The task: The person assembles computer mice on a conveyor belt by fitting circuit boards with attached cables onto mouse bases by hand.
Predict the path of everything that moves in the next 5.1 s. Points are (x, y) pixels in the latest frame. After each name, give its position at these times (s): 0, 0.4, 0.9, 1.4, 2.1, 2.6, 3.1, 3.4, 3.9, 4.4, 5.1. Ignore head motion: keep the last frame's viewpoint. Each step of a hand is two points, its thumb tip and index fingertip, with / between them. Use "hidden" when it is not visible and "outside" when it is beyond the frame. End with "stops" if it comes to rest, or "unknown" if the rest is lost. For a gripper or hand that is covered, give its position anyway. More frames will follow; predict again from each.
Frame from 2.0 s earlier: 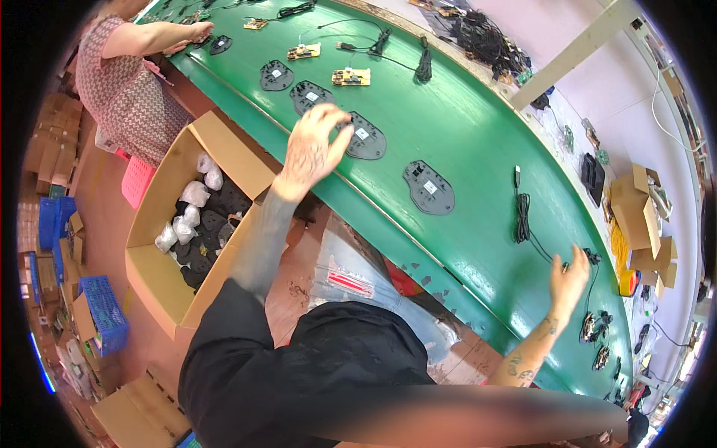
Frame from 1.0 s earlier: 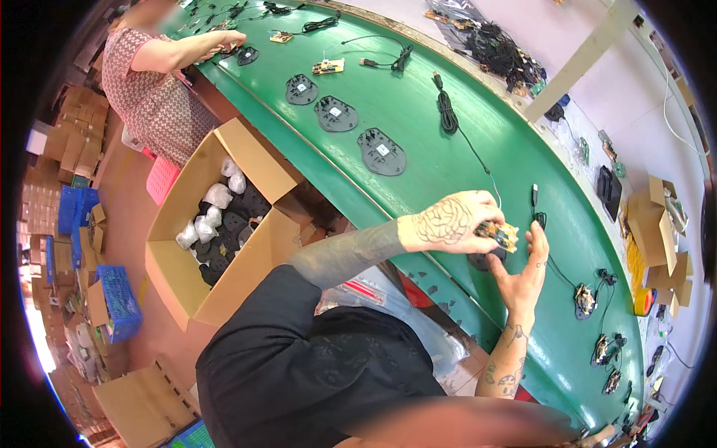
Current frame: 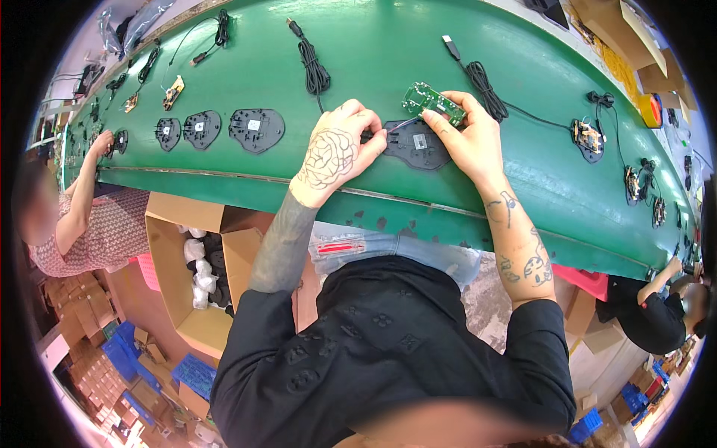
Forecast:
mouse circuit board with black USB cable: (434, 104) (424, 93) (433, 95) (432, 92) (459, 103) (447, 136) (441, 143) (441, 143) (439, 150) (445, 147) (445, 147)
black plastic mouse base: (416, 143) (417, 143) (416, 144) (424, 141) (446, 145) (442, 151) (444, 150) (444, 148) (443, 156) stops
left hand: (381, 135)/(373, 131) (383, 136)/(376, 129) (389, 134)/(382, 127) (390, 133)/(397, 121) (417, 140)/(433, 126) (410, 142)/(424, 123) (406, 145)/(423, 126) (425, 162)/(421, 129) (421, 173)/(417, 133) (431, 166)/(433, 135) (427, 164)/(428, 133)
right hand: (425, 113)/(439, 96) (436, 105)/(449, 88) (430, 148)/(431, 139) (436, 102)/(450, 79) (456, 111)/(470, 86) (459, 146)/(456, 125) (460, 170)/(441, 156) (457, 170)/(441, 157) (467, 176)/(448, 158) (462, 170)/(450, 155) (464, 158)/(462, 149)

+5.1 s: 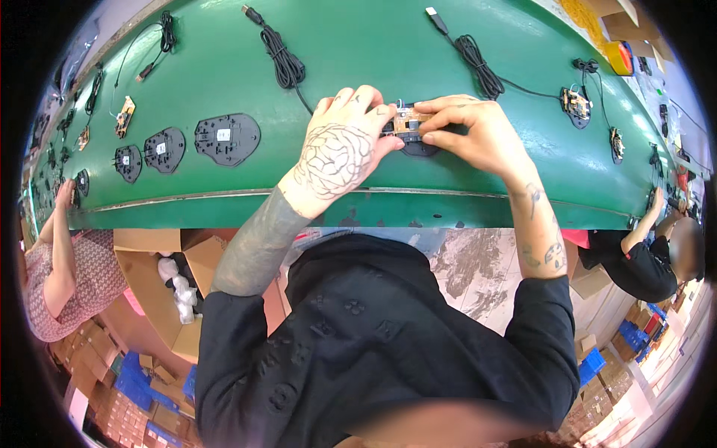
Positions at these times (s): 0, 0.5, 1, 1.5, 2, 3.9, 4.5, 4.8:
mouse circuit board with black USB cable: (410, 123) (409, 123) (402, 124) (399, 117) (398, 117) (493, 67) (496, 72) (496, 72)
black plastic mouse base: (414, 131) (412, 130) (407, 131) (406, 124) (405, 123) (490, 77) (501, 81) (501, 81)
mouse circuit board with black USB cable: (124, 116) (124, 116) (124, 116) (124, 116) (124, 116) (133, 100) (342, 60) (329, 68)
black plastic mouse base: (227, 139) (227, 139) (227, 139) (227, 139) (227, 139) (227, 139) (257, 132) (321, 132)
right hand: (432, 132)/(428, 121) (431, 128)/(431, 116) (429, 126)/(429, 116) (420, 119)/(422, 112) (420, 118)/(423, 112) (480, 67)/(483, 45) (348, 68)/(349, 47) (339, 70)/(346, 39)

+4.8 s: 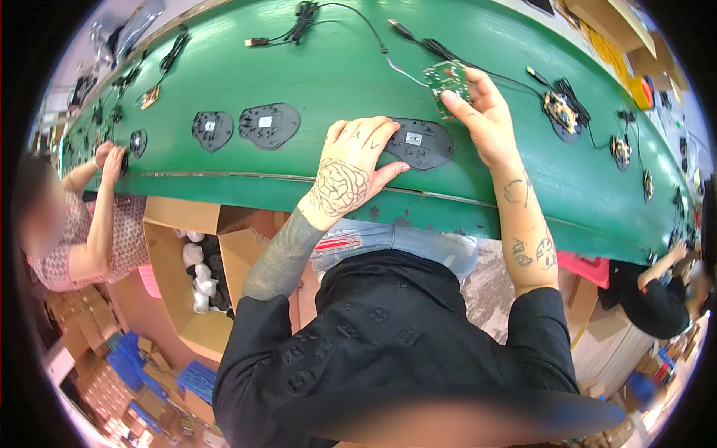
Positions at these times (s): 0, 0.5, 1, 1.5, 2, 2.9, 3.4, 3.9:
mouse circuit board with black USB cable: (448, 87) (463, 98) (448, 101) (450, 103) (455, 94) (460, 121) (443, 137) (447, 137)
black plastic mouse base: (417, 142) (430, 144) (430, 144) (435, 145) (437, 146) (443, 146) (446, 148) (449, 150)
left hand: (401, 168)/(397, 125) (414, 130)/(407, 110) (392, 128)/(379, 127) (397, 135)/(389, 131) (400, 135)/(400, 125) (408, 133)/(423, 123) (412, 126)/(432, 116) (422, 158)/(429, 128)
right hand: (446, 92)/(449, 67) (444, 107)/(438, 82) (438, 108)/(444, 90) (442, 112)/(446, 94) (464, 110)/(454, 84) (477, 133)/(468, 113) (467, 163)/(452, 149) (470, 171)/(453, 155)

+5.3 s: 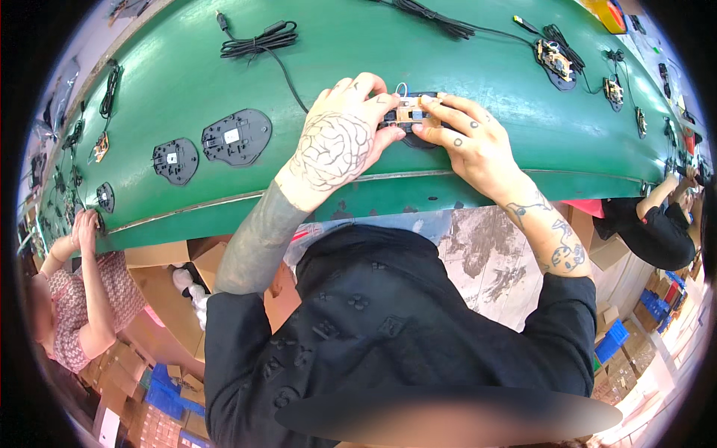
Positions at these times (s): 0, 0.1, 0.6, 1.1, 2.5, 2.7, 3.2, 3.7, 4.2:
mouse circuit board with black USB cable: (410, 113) (411, 113) (406, 117) (403, 115) (381, 115) (417, 86) (524, 61) stops
black plastic mouse base: (416, 120) (416, 120) (412, 123) (409, 122) (389, 119) (422, 92) (529, 71) stops
mouse circuit board with black USB cable: (101, 147) (101, 147) (101, 147) (101, 147) (101, 147) (101, 147) (114, 136) (159, 104) (236, 101)
left hand: (397, 133)/(392, 101) (398, 133)/(394, 102) (400, 132)/(395, 101) (400, 132)/(396, 98) (365, 121)/(371, 111) (360, 120)/(362, 100) (124, 138)/(114, 128) (188, 95)/(187, 87) (237, 113)/(233, 113)
right hand: (445, 134)/(418, 127) (444, 132)/(421, 125) (435, 115)/(436, 106) (434, 113)/(434, 104) (395, 129)/(387, 110) (432, 98)/(428, 81) (462, 50)/(470, 28) (286, 104)/(285, 56) (283, 69)/(285, 49)

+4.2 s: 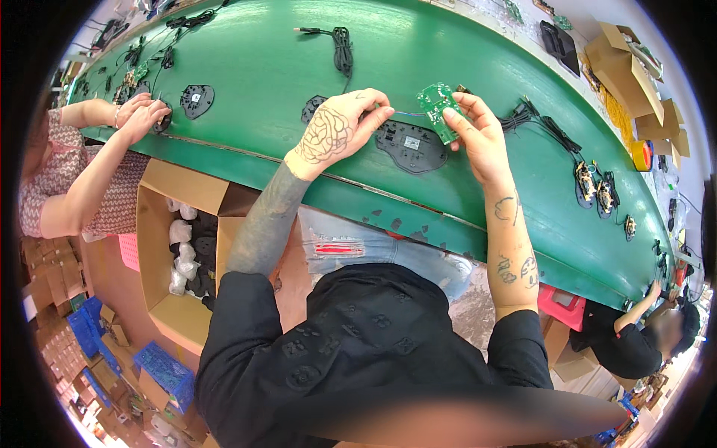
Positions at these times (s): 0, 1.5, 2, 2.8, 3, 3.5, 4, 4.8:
mouse circuit board with black USB cable: (440, 111) (432, 133) (415, 145) (432, 148) (432, 148) (447, 151) (460, 151) (482, 154)
black plastic mouse base: (411, 146) (425, 154) (423, 152) (434, 159) (434, 162) (450, 164) (462, 164) (478, 162)
left hand: (391, 115)/(384, 113) (394, 136)/(409, 128) (397, 140)/(415, 132) (415, 168)/(416, 149) (416, 171)/(420, 150) (439, 168)/(442, 147) (451, 166)/(451, 142) (450, 166)/(456, 143)
right hand: (446, 110)/(446, 95) (444, 150)/(445, 130) (432, 169)/(424, 157) (452, 184)/(434, 167) (457, 187)/(437, 169) (472, 180)/(455, 164) (481, 173)/(473, 159) (485, 170)/(487, 162)

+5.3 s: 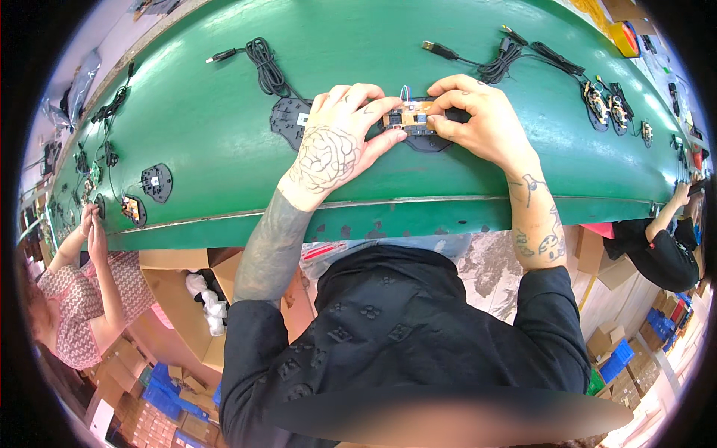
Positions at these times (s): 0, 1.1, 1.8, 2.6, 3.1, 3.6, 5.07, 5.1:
mouse circuit board with black USB cable: (414, 118) (422, 105) (423, 101) (454, 84) (438, 73) (469, 66) (482, 58) (477, 55)
black plastic mouse base: (419, 124) (428, 111) (426, 106) (460, 90) (443, 81) (472, 73) (482, 65) (476, 62)
black plastic mouse base: (299, 121) (299, 121) (354, 118) (348, 119) (352, 152) stops
left hand: (399, 135)/(393, 103) (378, 104)/(382, 98) (367, 95)/(362, 82) (316, 121)/(312, 107) (363, 117)/(355, 93) (309, 93)/(299, 75) (113, 154)/(105, 141) (113, 156)/(104, 146)
right hand: (436, 121)/(436, 111) (429, 124)/(433, 95) (407, 123)/(404, 103) (435, 88)/(434, 73) (424, 89)/(421, 63) (462, 69)/(459, 54) (470, 64)/(478, 46) (470, 64)/(478, 46)

